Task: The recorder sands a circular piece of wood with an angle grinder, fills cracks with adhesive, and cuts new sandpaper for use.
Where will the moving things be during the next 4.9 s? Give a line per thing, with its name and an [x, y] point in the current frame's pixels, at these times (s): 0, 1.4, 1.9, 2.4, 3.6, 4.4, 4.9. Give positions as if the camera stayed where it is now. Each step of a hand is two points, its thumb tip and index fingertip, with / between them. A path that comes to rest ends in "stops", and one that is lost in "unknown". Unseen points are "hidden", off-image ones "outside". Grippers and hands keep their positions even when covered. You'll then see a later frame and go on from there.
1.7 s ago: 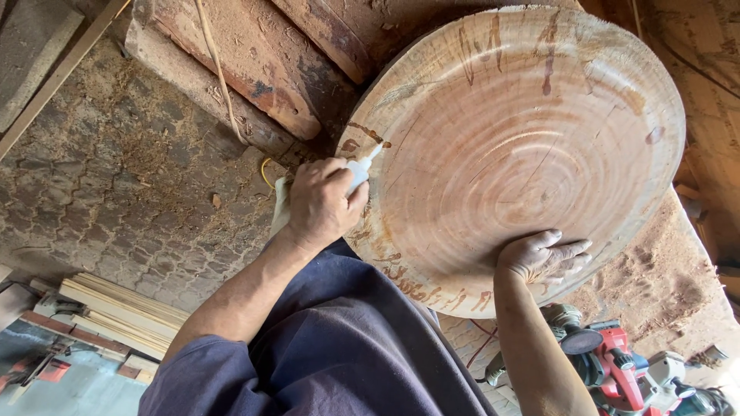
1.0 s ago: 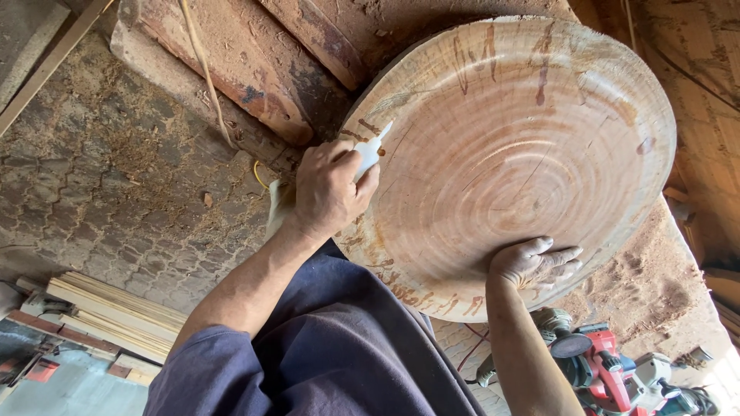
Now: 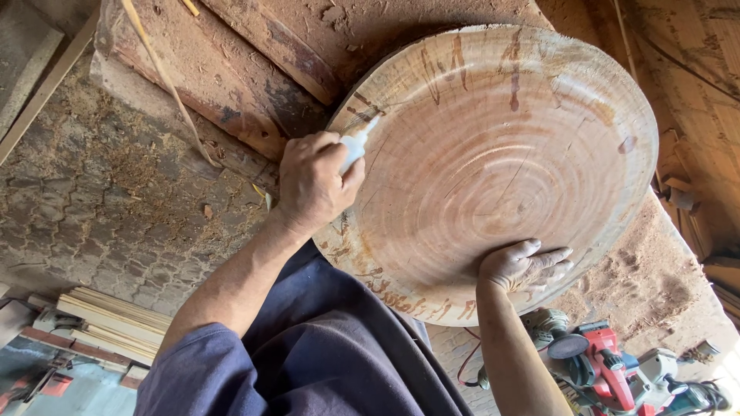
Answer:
small white glue bottle: [353, 147] [385, 108] [418, 80] [476, 90] [528, 120] [543, 150] [589, 132]
left hand: [361, 156]/[347, 164] [388, 122]/[374, 126] [423, 92]/[407, 97] [473, 104]/[460, 102] [520, 129]/[510, 127] [537, 156]/[526, 156] [580, 139]/[572, 136]
right hand: [536, 241]/[567, 248] [532, 242]/[565, 250] [530, 242]/[566, 251] [524, 242]/[562, 251] stops

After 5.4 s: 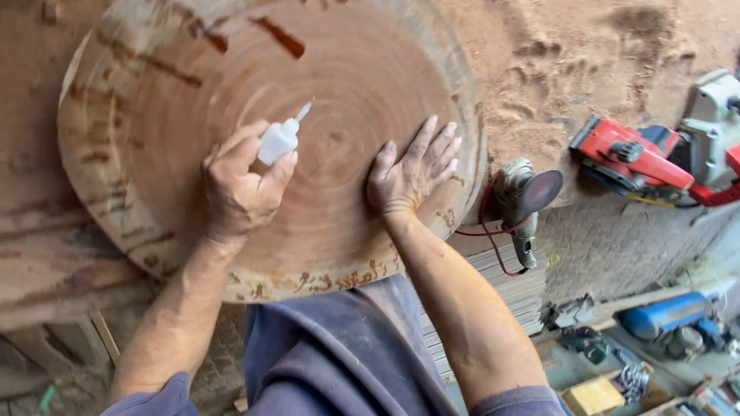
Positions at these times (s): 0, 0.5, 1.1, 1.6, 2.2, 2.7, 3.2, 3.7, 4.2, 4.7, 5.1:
small white glue bottle: [279, 140] [253, 331] [320, 319] [349, 319] [337, 325] [319, 333] [294, 329] [271, 324] [238, 317] [229, 315] [182, 310]
left hand: [289, 156]/[272, 135] [262, 330]/[261, 340] [331, 320]/[323, 324] [355, 321]/[347, 329] [347, 327]/[339, 337] [329, 333]/[324, 342] [299, 331]/[302, 337] [283, 325]/[280, 332] [248, 319]/[248, 322] [235, 312]/[240, 329] [193, 306]/[196, 323]
right hand: [388, 146]/[433, 121] [384, 139]/[430, 116] [462, 286]/[463, 266] [454, 282]/[458, 263] [461, 272]/[467, 255] [467, 260]/[473, 245] [467, 252]/[474, 238] [465, 250]/[474, 236] [460, 244]/[469, 230] [456, 253]/[462, 241] [448, 250]/[451, 242]

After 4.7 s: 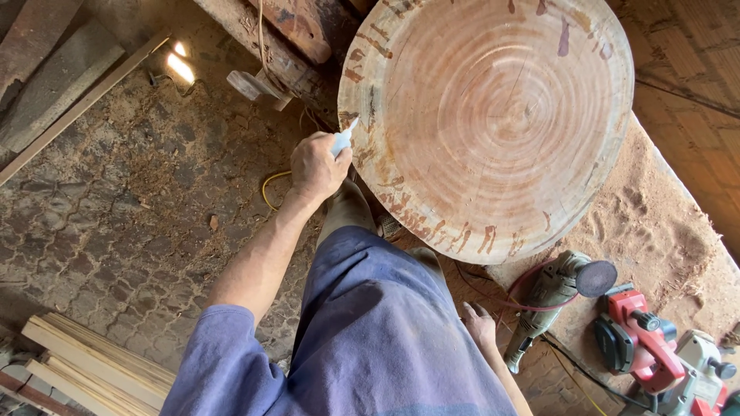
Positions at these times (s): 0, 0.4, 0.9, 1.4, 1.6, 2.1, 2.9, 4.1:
small white glue bottle: [341, 141] [332, 107] [326, 112] [335, 80] [347, 65] [360, 50] [419, 5] [441, 39]
left hand: [344, 146]/[334, 159] [338, 107]/[327, 117] [331, 103]/[322, 112] [343, 56]/[333, 67] [355, 36]/[344, 40] [368, 8]/[359, 10] outside [479, 11]/[467, 6]
right hand: [466, 306]/[470, 305] [467, 294]/[466, 295] [461, 274]/[461, 274] [461, 276]/[462, 279] [452, 270]/[450, 273] [433, 263]/[429, 264] [418, 272]/[416, 275] [426, 265]/[433, 271]

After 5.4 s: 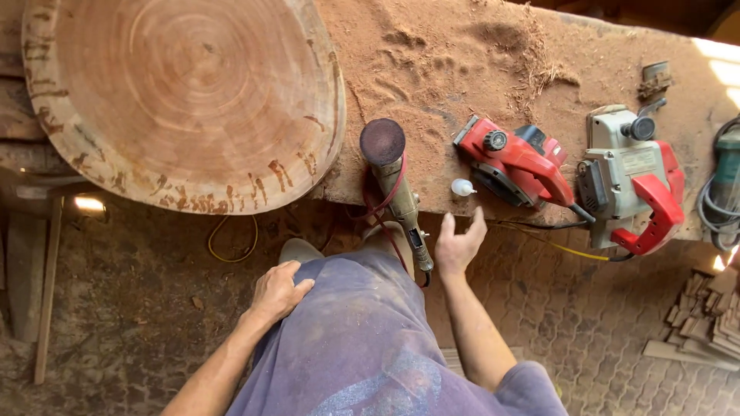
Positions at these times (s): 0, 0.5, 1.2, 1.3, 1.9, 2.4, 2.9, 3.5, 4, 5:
angle grinder with sanding disc: [399, 194] [378, 218] outside outside outside outside [278, 377] [305, 305] [317, 311] [321, 318]
red power cord with orange plug: hidden hidden hidden hidden hidden [302, 329] [318, 270] stops
black power cord with orange plug: hidden hidden hidden hidden [414, 195] [414, 195] [414, 195] [381, 217] [344, 242] [330, 234]
left hand: [311, 285]/[300, 274] [273, 344]/[266, 342] outside outside/[228, 411] outside outside [252, 388]/[260, 362] [295, 296]/[294, 288] [304, 308]/[305, 300] [306, 315]/[309, 309]
right hand: [447, 216]/[479, 207] [345, 223]/[355, 206] outside outside [518, 357]/[515, 354] [469, 344]/[470, 335] [439, 306]/[447, 304] [347, 196]/[352, 189] [303, 289]/[305, 284] [310, 235]/[318, 234]

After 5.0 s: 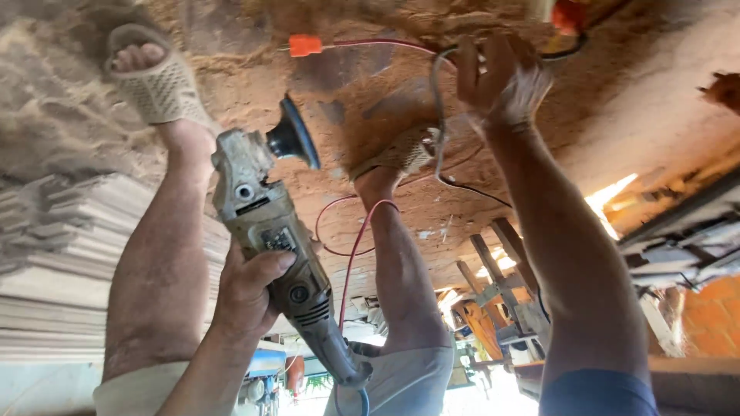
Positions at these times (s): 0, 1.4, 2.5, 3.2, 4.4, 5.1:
angle grinder with sanding disc: [281, 254] [279, 269] [293, 272] [269, 250] [237, 257] [257, 257]
red power cord with orange plug: [305, 45] [305, 45] [305, 45] [305, 45] [244, 107] [376, 145]
white power socket block: [543, 9] [427, 107] [394, 134] [398, 128] [394, 122] [394, 122]
black power cord with orange plug: [445, 64] [298, 111] stops
left hand: [288, 262]/[280, 213] [293, 281]/[274, 240] [304, 283]/[294, 229] [277, 258]/[272, 222] [241, 266]/[240, 219] [266, 266]/[255, 231]
right hand: [473, 32]/[481, 63] [408, 119]/[420, 130] [383, 127]/[377, 139] [414, 116]/[412, 116] [252, 119]/[263, 104] [371, 157]/[382, 159]

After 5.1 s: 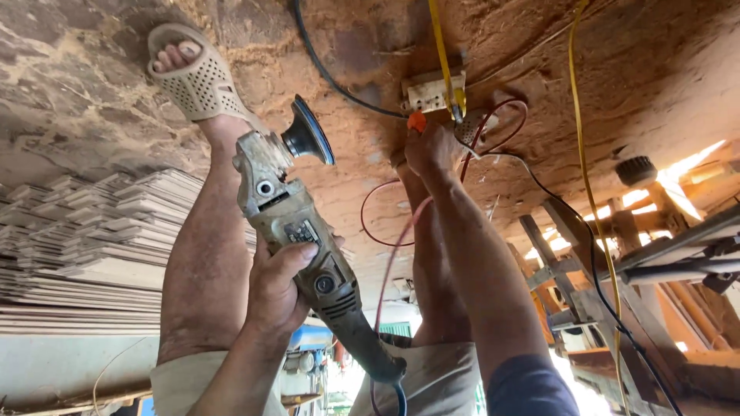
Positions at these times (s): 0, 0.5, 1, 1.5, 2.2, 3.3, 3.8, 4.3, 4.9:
angle grinder with sanding disc: [303, 245] [298, 251] [294, 255] [299, 253] [314, 251] outside hidden hidden hidden
red power cord with orange plug: [416, 121] [423, 119] [425, 117] [430, 117] [501, 63] [517, 60] stops
left hand: [312, 254]/[300, 219] [303, 258]/[289, 219] [301, 263]/[287, 223] [304, 265]/[290, 223] [321, 262]/[313, 213] outside unknown
right hand: [412, 134]/[424, 136] [425, 132]/[435, 134] [424, 131]/[437, 138] [434, 127]/[441, 126] [502, 67]/[502, 82] outside unknown

